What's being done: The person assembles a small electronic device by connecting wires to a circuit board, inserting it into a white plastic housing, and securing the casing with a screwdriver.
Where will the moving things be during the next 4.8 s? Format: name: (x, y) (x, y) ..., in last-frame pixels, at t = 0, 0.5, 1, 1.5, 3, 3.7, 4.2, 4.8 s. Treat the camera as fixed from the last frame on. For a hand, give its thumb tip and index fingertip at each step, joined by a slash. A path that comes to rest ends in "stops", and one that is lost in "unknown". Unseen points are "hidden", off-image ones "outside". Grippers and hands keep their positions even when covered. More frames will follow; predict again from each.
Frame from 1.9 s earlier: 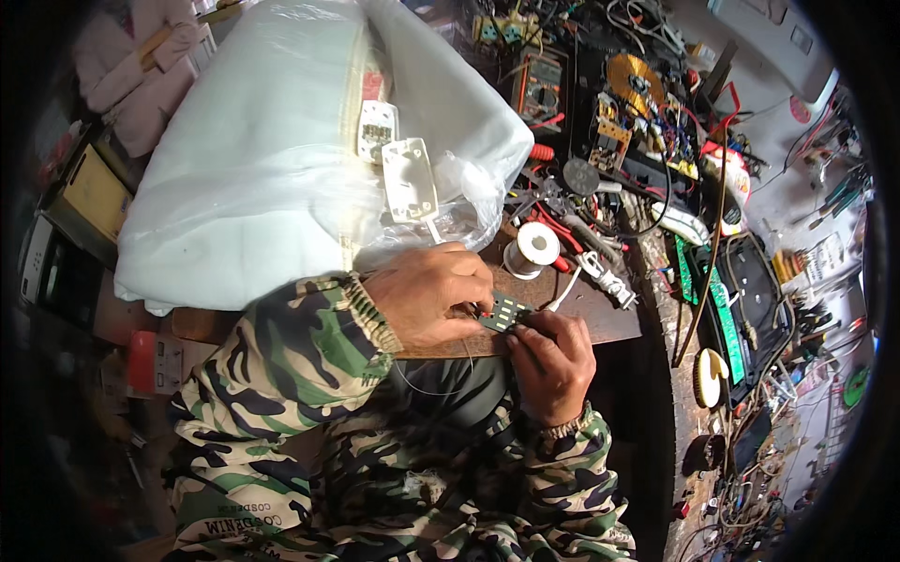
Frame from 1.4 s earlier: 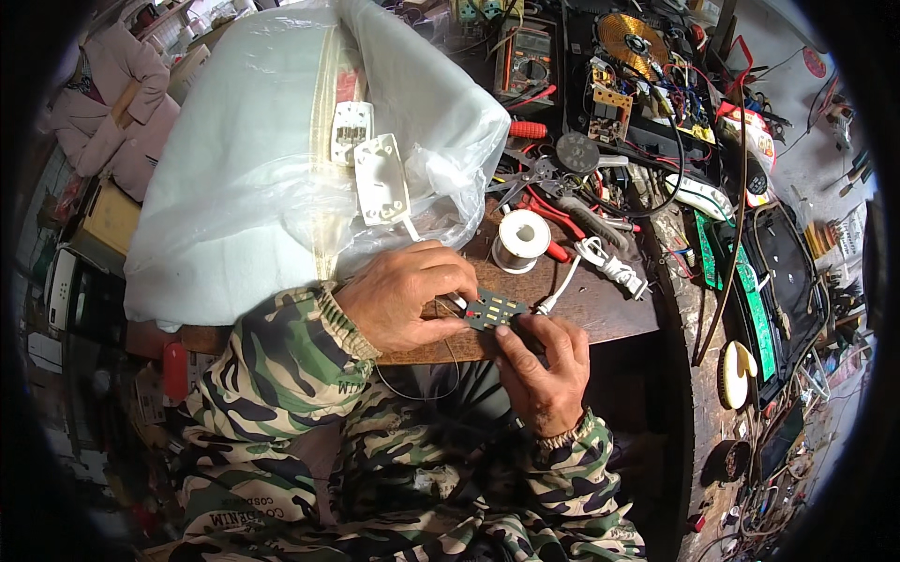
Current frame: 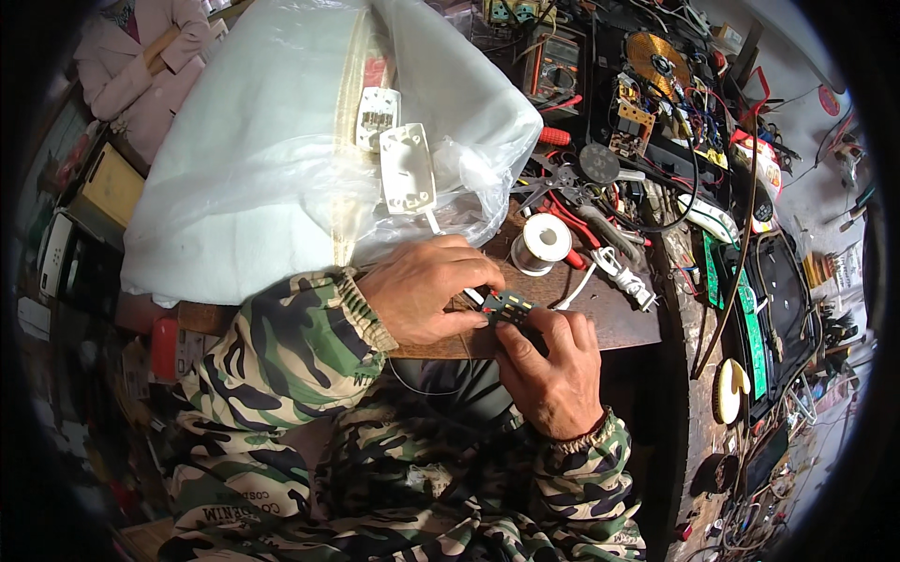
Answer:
left hand: (479, 320)/(497, 284) (478, 318)/(499, 284) (479, 320)/(499, 282) (478, 323)/(517, 278) (487, 301)/(508, 272) (487, 304)/(505, 275) (489, 302)/(504, 278) (489, 306)/(503, 283)
right hand: (507, 355)/(503, 325) (508, 359)/(503, 326) (513, 363)/(511, 331) (506, 330)/(522, 279) (509, 314)/(512, 296) (507, 316)/(513, 299) (520, 298)/(514, 299) (519, 305)/(513, 302)

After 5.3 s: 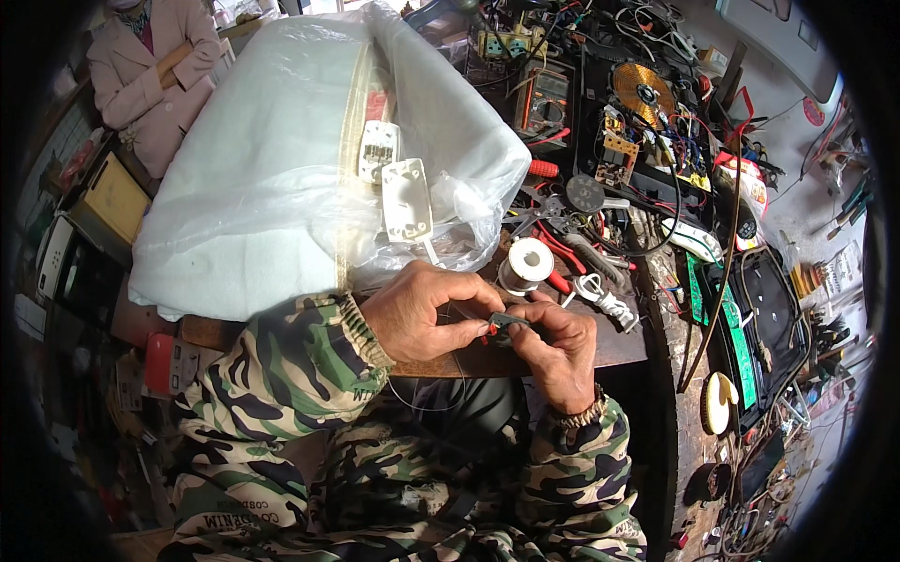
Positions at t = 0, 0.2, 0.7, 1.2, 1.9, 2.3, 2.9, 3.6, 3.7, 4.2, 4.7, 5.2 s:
white spool of solder wire: (526, 266) (526, 266) (526, 266) (526, 266) (526, 266) (526, 266) (534, 247) (653, 151) (678, 140) (502, 454) (583, 254) (656, 512)
left hand: (481, 331)/(496, 307) (481, 331)/(496, 307) (481, 335)/(497, 311) (485, 326)/(499, 304) (399, 254)/(410, 175) (433, 300)/(432, 270) (501, 277)/(499, 252) (526, 233)/(542, 248) (498, 222)/(521, 252) (485, 232)/(489, 225) (504, 276)/(518, 243) (471, 305)/(495, 285)
right hand: (511, 327)/(503, 326) (511, 329)/(505, 326) (512, 331)/(505, 330) (515, 327)/(508, 321) (526, 314)/(524, 299) (524, 317)/(526, 300) (535, 266)/(545, 216) (647, 181)/(664, 146) (694, 176)/(681, 126) (547, 482)/(555, 245) (554, 281)/(633, 193) (739, 457)/(680, 248)

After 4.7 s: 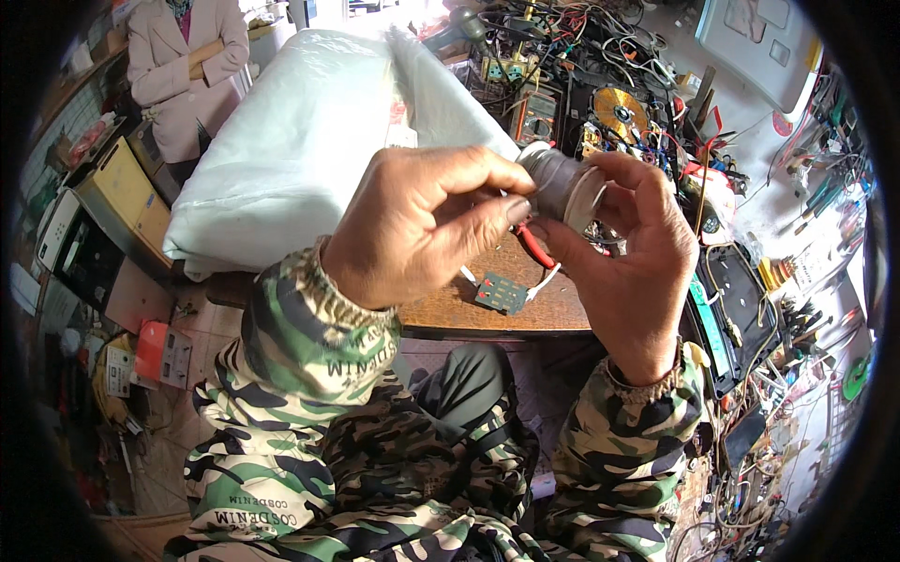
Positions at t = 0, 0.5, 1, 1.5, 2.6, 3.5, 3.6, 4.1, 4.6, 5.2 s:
small green circuit board with wires: (501, 294) (501, 294) (501, 294) hidden (490, 297) (490, 269) (491, 269) (491, 268) (494, 276) (501, 285)
white spool of solder wire: (561, 187) (620, 269) (542, 219) (547, 250) hidden (714, 270) stops
left hand: (515, 203)/(522, 188) (490, 234)/(504, 226) (469, 276)/(475, 272) (476, 252)/(483, 239) (487, 319)/(501, 280) (487, 257)/(486, 269) (486, 256)/(487, 266) (457, 214)/(467, 215) (393, 162)/(388, 153) (429, 199)/(403, 175)
right hand: (544, 222)/(593, 163) (674, 272)/(616, 179) (559, 236)/(552, 195) (508, 270)/(553, 212) (639, 219)/(646, 211) (514, 278)/(516, 258) (514, 277)/(516, 258) (515, 277)/(515, 254) (520, 283)/(518, 265) (531, 296)/(535, 274)

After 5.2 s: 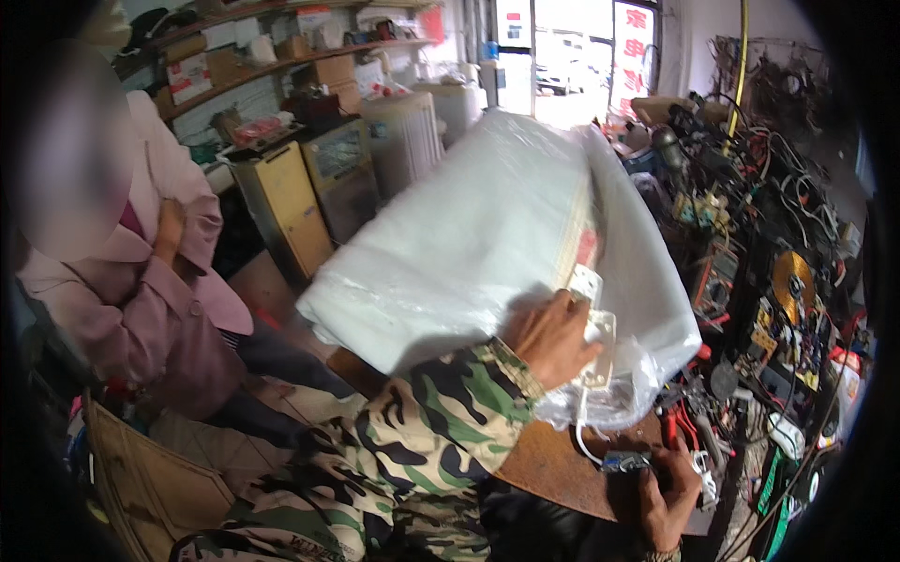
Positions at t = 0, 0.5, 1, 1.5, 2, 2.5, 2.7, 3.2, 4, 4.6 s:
white plastic housing cover: (599, 348) (607, 352) (611, 329) (620, 348) (627, 350) (649, 366) (648, 369) (640, 383) (628, 414) (636, 394)
left hand: (597, 353)/(580, 317) (598, 360)/(582, 306) (596, 334)/(591, 305) (611, 343)/(622, 320) (631, 330)/(635, 353) (654, 384)/(651, 350) (652, 395)/(654, 342) (645, 410)/(660, 340) (653, 417)/(650, 377) (654, 381)/(645, 372)
right hand: (647, 478)/(662, 457) (642, 475)/(653, 457) (643, 472)/(654, 455) (644, 463)/(654, 448) (655, 467)/(668, 449) (664, 460)/(684, 425) (661, 465)/(673, 430) (653, 473)/(667, 457) (644, 474)/(659, 460) (638, 479)/(654, 457)

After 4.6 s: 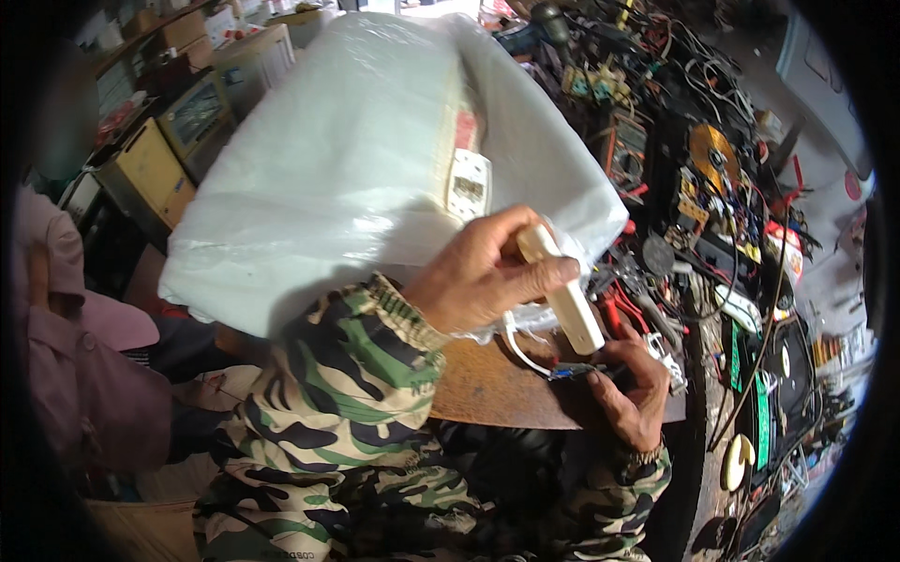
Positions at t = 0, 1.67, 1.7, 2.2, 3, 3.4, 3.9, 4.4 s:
small green circuit board with wires: (577, 371) (565, 381) (558, 382) (568, 384) (566, 383) (566, 383) (566, 383) (575, 371)
white plastic housing cover: (561, 289) (567, 291) (562, 293) (584, 339) (593, 328) (598, 333) (648, 314) (633, 340)
left hand: (577, 267)/(560, 257) (554, 247)/(543, 260) (554, 249)/(544, 261) (567, 297)/(563, 304) (560, 310)/(567, 319) (561, 310)/(570, 324) (551, 362)/(570, 323) (535, 368)/(563, 347)
right hand: (589, 378)/(598, 348) (572, 405)/(589, 396) (570, 409)/(587, 399) (584, 392)/(606, 344) (582, 379)/(620, 320) (584, 377)/(631, 316) (632, 351)/(657, 308) (666, 338)/(656, 324)

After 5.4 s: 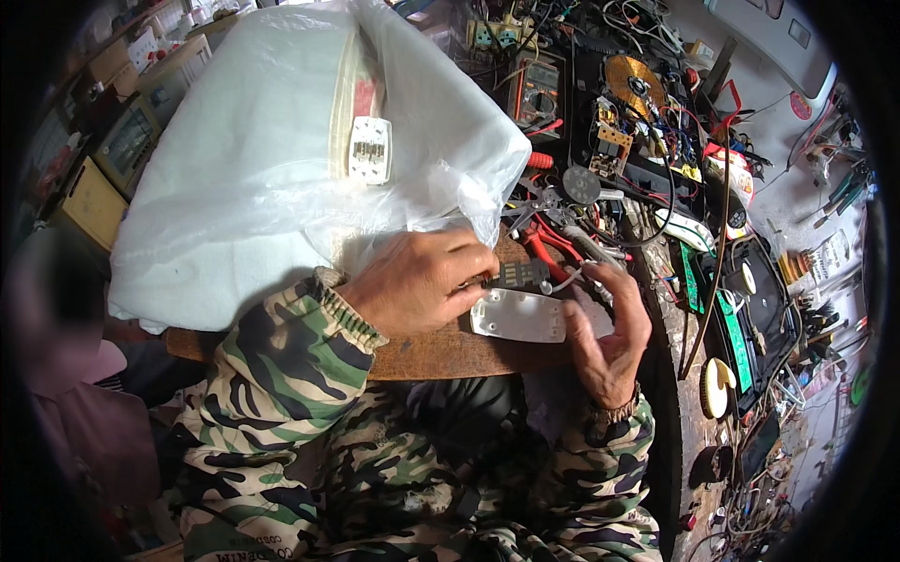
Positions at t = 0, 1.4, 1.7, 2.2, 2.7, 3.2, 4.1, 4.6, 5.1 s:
left hand: (475, 290)/(486, 271) (488, 290)/(484, 274) (482, 275)/(475, 277) (494, 274)/(480, 276) (501, 270)/(487, 272) (503, 270)/(491, 277) (506, 272)/(497, 278) stops
right hand: (563, 307)/(589, 270) (553, 287)/(549, 259) (545, 299)/(545, 259) (526, 311)/(532, 272) (529, 313)/(540, 261) (535, 315)/(546, 258) (537, 313)/(558, 255) (542, 305)/(571, 242) (548, 304)/(554, 238)

